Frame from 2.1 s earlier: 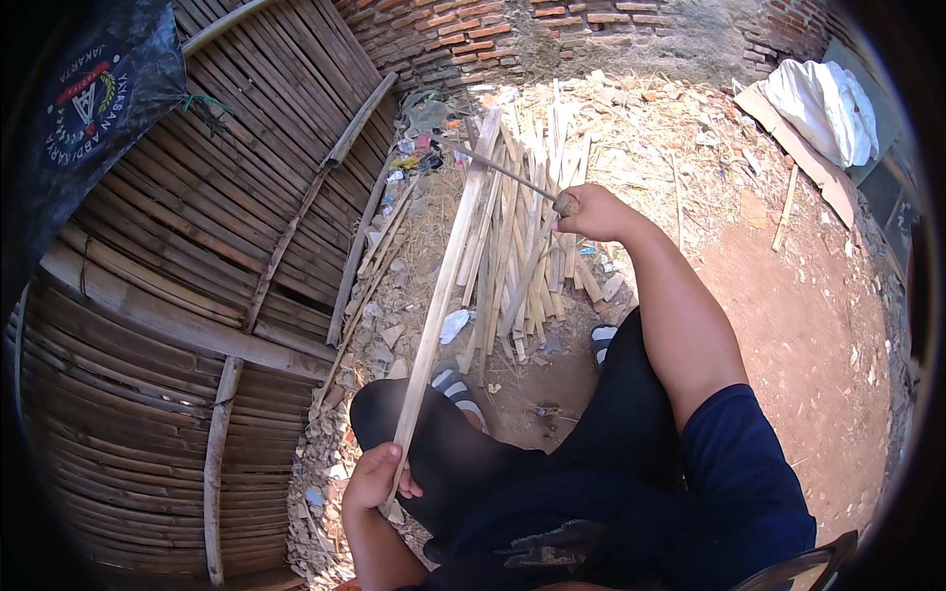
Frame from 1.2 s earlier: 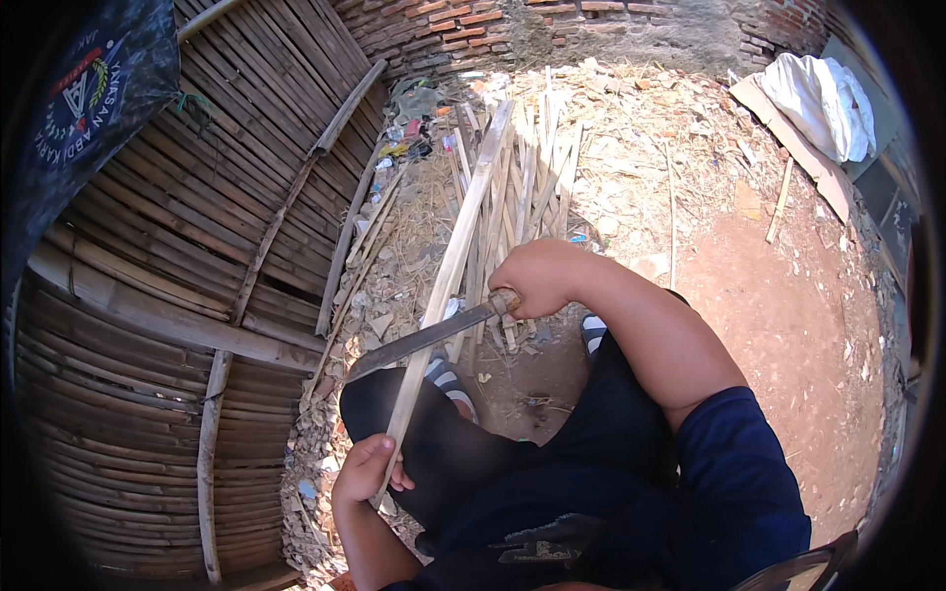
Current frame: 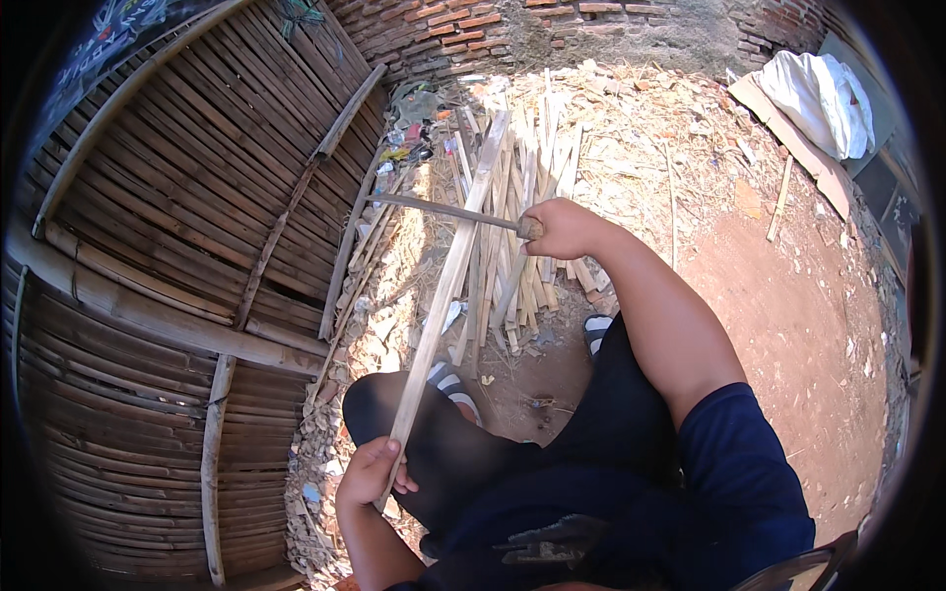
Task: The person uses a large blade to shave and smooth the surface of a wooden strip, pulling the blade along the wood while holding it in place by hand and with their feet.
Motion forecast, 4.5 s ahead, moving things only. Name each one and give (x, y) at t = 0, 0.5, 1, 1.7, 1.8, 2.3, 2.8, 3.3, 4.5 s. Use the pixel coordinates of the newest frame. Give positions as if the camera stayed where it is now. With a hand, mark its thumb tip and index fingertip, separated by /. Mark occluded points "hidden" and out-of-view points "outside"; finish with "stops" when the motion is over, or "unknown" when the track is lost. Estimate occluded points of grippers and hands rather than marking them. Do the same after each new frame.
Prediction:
long pale wooden strip: (442, 295) (447, 301) (446, 290) (443, 290) (437, 292) (450, 292) (425, 277) (428, 293) (447, 289)
machete with wooden handle: (458, 213) (509, 158) (442, 305) (433, 340) (460, 216) (439, 335) (499, 160) (511, 154) (438, 308)
right hand: (529, 256)/(529, 230) (544, 217)/(550, 198) (524, 289)/(515, 269) (514, 307)/(503, 284) (528, 253)/(525, 230) (525, 314)/(510, 291) (538, 219)/(544, 203) (540, 216)/(545, 202) (525, 291)/(513, 269)

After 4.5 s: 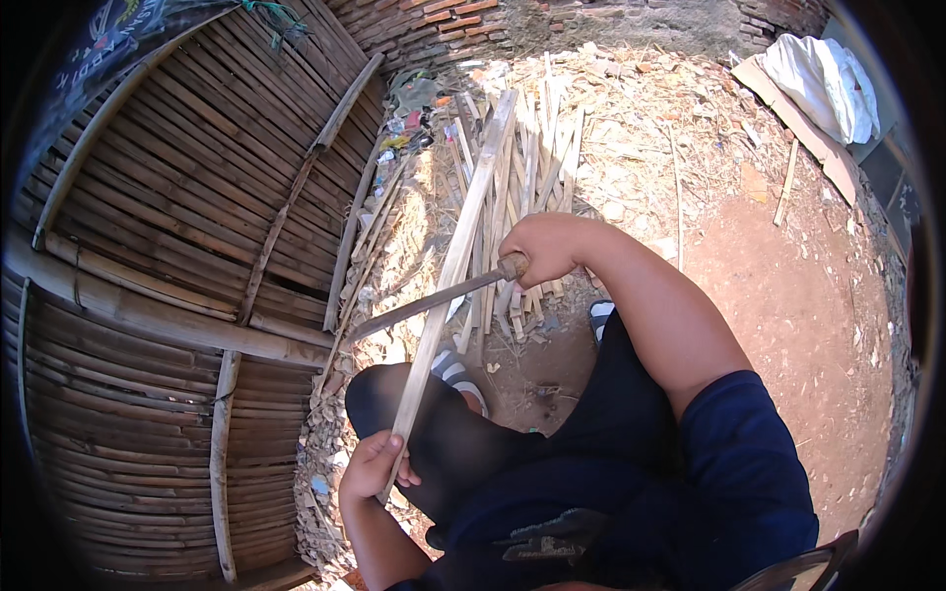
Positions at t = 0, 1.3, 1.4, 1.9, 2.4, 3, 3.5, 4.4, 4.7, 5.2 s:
machete with wooden handle: (439, 297) (446, 308) (461, 200) (444, 333) (455, 214) (459, 197) (494, 152) (441, 273) (459, 200) (442, 342)
right hand: (527, 278)/(515, 255) (528, 284)/(523, 261) (537, 240)/(538, 220) (529, 299)/(513, 278) (542, 243)/(538, 221) (535, 236)/(538, 219) (543, 209)/(547, 192) (528, 274)/(518, 252) (539, 235)/(531, 214) (521, 305)/(511, 279)

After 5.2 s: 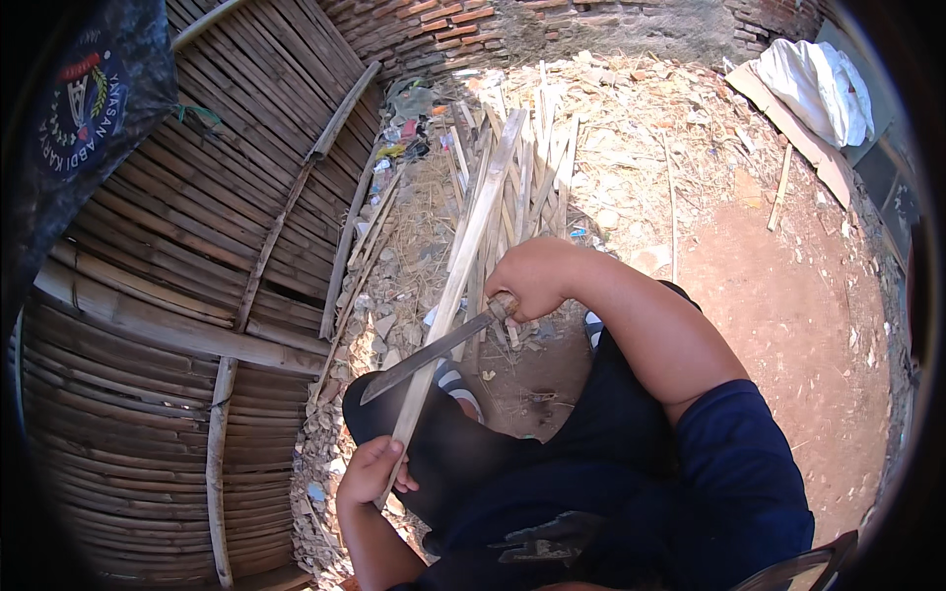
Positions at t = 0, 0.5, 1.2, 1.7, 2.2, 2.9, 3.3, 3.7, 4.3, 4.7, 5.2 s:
long pale wooden strip: (454, 288) (432, 276) (429, 269) (442, 274) (420, 264) (442, 281) (438, 284) (425, 281) (441, 282) (443, 280) (457, 279)
machete with wooden handle: (439, 347) (446, 236) (437, 231) (536, 130) (492, 200) (489, 168) (431, 351) (437, 198) (460, 195) (448, 221) (435, 337)
left hand: (395, 440)/(403, 459) (392, 438)/(402, 457) (387, 437)/(400, 457) (388, 442)/(399, 461) (383, 441)/(396, 459) (420, 464)/(411, 452) (415, 469)/(409, 457) (412, 469)/(406, 457) (415, 462)/(411, 453) stops
right hand: (517, 311)/(507, 285) (528, 261)/(529, 239) (521, 259)/(525, 236) (547, 183)/(556, 177) (552, 230)/(557, 213) (552, 225)/(554, 204) (511, 319)/(502, 294) (515, 244)/(518, 224) (527, 245)/(530, 225) (529, 255)/(529, 234) (516, 305)/(509, 283)

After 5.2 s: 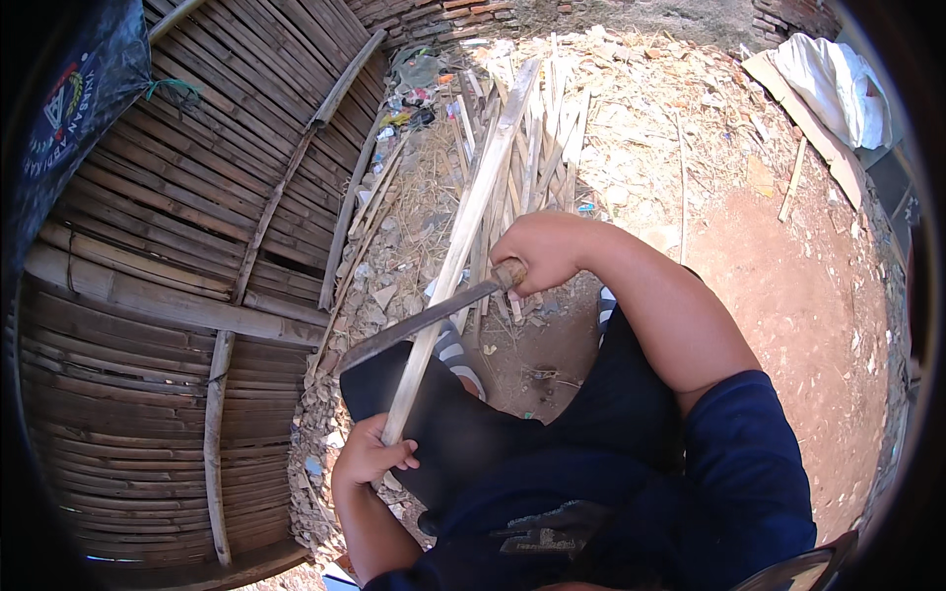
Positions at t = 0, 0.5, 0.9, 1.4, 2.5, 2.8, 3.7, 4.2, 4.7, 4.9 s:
long pale wooden strip: (457, 254) (456, 267) (442, 257) (442, 266) (435, 260) (439, 259) (446, 282) (452, 289) (444, 288) (441, 286)
machete with wooden handle: (433, 315) (430, 329) (478, 141) (476, 141) (441, 212) (447, 195) (444, 274) (451, 298) (446, 291) (480, 178)
left hand: (412, 444)/(411, 430) (414, 447)/(411, 433) (410, 445)/(407, 432) (412, 445)/(408, 432) (412, 443)/(407, 434) (398, 427)/(404, 437) (391, 414)/(405, 439) (398, 420)/(408, 450) (396, 417)/(408, 445) (400, 412)/(412, 438)
right hand: (518, 283)/(511, 260) (512, 290)/(505, 269) (534, 206)/(541, 189) (542, 193)/(546, 177) (527, 230)/(532, 207) (528, 235)/(534, 208) (534, 258)/(534, 234) (530, 267)/(527, 240) (531, 274)/(532, 248) (551, 220)/(557, 204)

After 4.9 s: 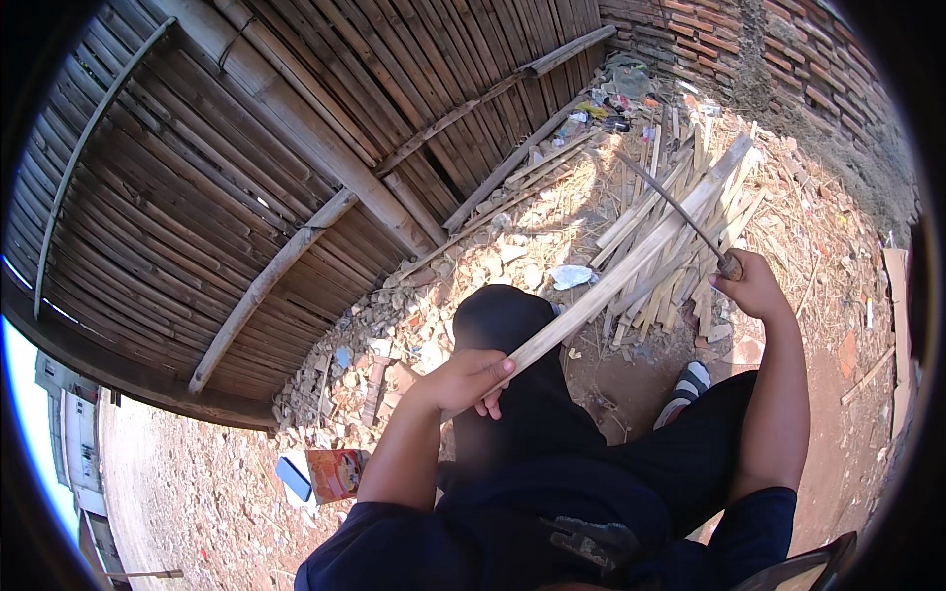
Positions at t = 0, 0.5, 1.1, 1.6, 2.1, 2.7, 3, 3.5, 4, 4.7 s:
machete with wooden handle: (680, 211) (641, 249) (665, 205) (626, 259) (605, 299) (608, 284) (690, 199) (700, 189) (658, 224) (689, 194)
right hand: (714, 281)/(723, 271) (701, 295)/(706, 278) (703, 275)/(712, 261) (693, 301)/(700, 285) (687, 319)/(694, 297) (687, 309)/(694, 287) (716, 273)/(725, 258) (721, 267)/(733, 252) (710, 282)/(718, 267) (711, 271)/(722, 258)

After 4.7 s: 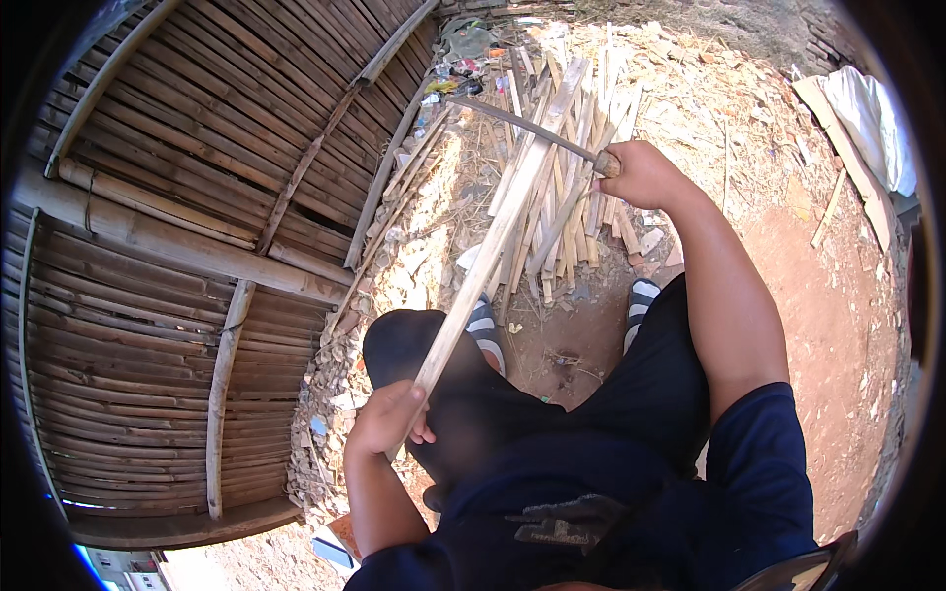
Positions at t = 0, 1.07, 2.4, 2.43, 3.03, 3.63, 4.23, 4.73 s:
machete with wooden handle: (538, 130) (529, 143) (570, 119) (573, 119) (487, 277) (477, 285) (485, 302) (481, 286)
right hand: (596, 196)/(605, 176) (596, 202)/(599, 180) (605, 183)/(614, 171) (605, 184)/(615, 172) (575, 265)/(572, 238) (573, 264)/(566, 245) (575, 275)/(571, 247) (575, 272)/(567, 245)

